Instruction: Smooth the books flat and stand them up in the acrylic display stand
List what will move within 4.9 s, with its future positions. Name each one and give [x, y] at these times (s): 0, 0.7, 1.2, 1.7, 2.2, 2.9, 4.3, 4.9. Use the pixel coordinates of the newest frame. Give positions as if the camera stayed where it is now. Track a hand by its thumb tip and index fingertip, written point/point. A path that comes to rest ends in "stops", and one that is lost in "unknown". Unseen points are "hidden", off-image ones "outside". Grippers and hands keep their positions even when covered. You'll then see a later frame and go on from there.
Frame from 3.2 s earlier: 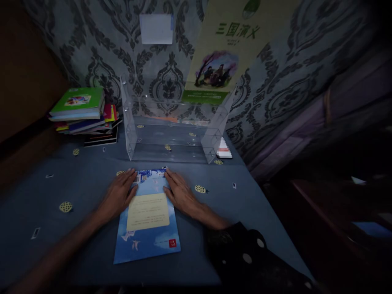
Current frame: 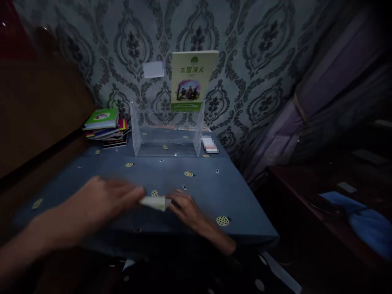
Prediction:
blue illustrated storybook: [150, 203] [160, 190] [160, 191] [162, 192] [160, 191] [160, 191] [160, 187] [159, 185]
left hand: [138, 201]/[140, 204] [165, 163]/[166, 163] [146, 177]/[149, 171] [154, 173]/[156, 166] [165, 172]/[168, 166] [175, 170]/[180, 165] [173, 192]/[181, 189] [174, 191]/[181, 186]
right hand: [166, 202]/[162, 202] [177, 194]/[180, 195] [173, 181]/[171, 173] [173, 173]/[170, 168] [176, 171]/[172, 167] [180, 167]/[175, 161] [183, 196]/[174, 189] [176, 210]/[172, 201]

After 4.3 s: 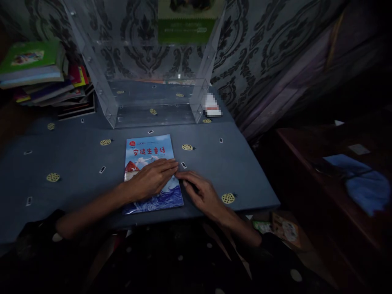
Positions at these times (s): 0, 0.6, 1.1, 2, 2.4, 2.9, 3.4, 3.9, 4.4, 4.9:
left hand: [171, 177]/[180, 169] [172, 174]/[180, 166] [169, 159]/[174, 150] [123, 144]/[133, 142] [124, 147]/[135, 142] [132, 145]/[140, 139] [140, 140]/[151, 136] [152, 134]/[164, 133] stops
right hand: [184, 182]/[172, 176] [176, 199]/[171, 188] [179, 192]/[172, 182] [168, 165]/[163, 157] [157, 140]/[155, 134] [158, 140]/[155, 133] [159, 140]/[155, 133] [161, 138]/[156, 129] [168, 137]/[161, 128] [166, 138]/[158, 128]

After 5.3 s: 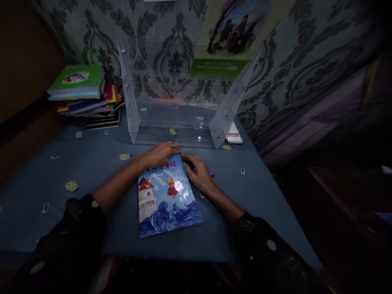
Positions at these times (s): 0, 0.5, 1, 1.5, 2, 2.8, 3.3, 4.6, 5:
left hand: [170, 153]/[183, 154] [169, 155]/[183, 156] [168, 162]/[184, 162] [170, 163]/[184, 164] [170, 168]/[185, 169] [172, 179]/[189, 180] [174, 186]/[192, 188] [177, 216]/[199, 211] [177, 229]/[200, 222]
right hand: [184, 164]/[177, 155] [181, 170]/[175, 160] [183, 177]/[177, 165] [183, 180]/[178, 168] [186, 185]/[179, 174] [190, 194]/[181, 183] [192, 202]/[184, 190] [196, 223]/[196, 209] [201, 220]/[193, 196]

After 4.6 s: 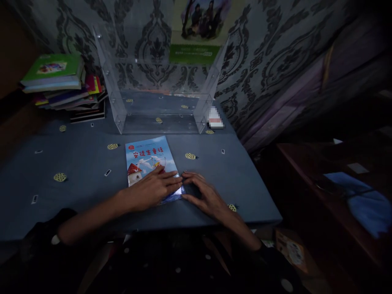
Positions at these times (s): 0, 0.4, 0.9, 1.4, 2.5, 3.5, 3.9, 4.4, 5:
left hand: [166, 193]/[184, 187] [166, 203]/[186, 195] [166, 208]/[186, 199] [158, 215]/[178, 208] [139, 148]/[143, 142] [139, 149]/[143, 142] [133, 151]/[139, 144] [125, 182]/[134, 169] [121, 210]/[133, 197]
right hand: [181, 195]/[181, 185] [185, 192]/[178, 173] [164, 153]/[162, 142] [165, 150]/[163, 141] [141, 153]/[138, 144] [169, 154]/[164, 143] stops

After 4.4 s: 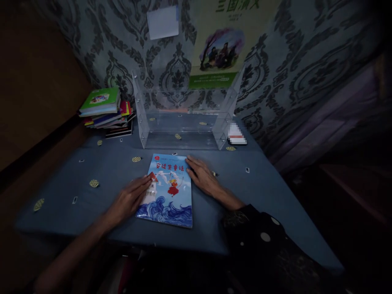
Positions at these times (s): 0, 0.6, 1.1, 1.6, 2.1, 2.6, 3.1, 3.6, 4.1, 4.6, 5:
left hand: [145, 193]/[154, 181] [140, 221]/[153, 208] [181, 250]/[195, 223] [194, 236]/[199, 200] [167, 173]/[169, 161] [159, 166]/[161, 156] [162, 166]/[163, 157] [166, 165]/[167, 157] [172, 166]/[173, 156] [186, 170]/[187, 159] [189, 170]/[192, 160]

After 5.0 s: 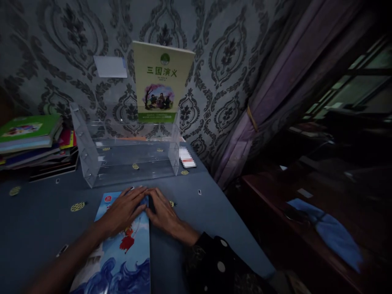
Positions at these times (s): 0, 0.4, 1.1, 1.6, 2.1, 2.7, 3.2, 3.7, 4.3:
left hand: [145, 206]/[149, 192] [142, 201]/[145, 191] [142, 203]/[146, 191] [141, 203]/[146, 192] [138, 202]/[144, 192] [130, 197]/[134, 189] [114, 200]/[116, 191] [104, 203]/[105, 199] [101, 212]/[106, 204]
right hand: [148, 207]/[142, 196] [143, 206]/[137, 192] [143, 214]/[138, 199] [143, 217]/[138, 202] [137, 232]/[137, 208] [148, 272]/[139, 235] [152, 242]/[146, 231] [151, 231]/[144, 225] [146, 217]/[140, 210]

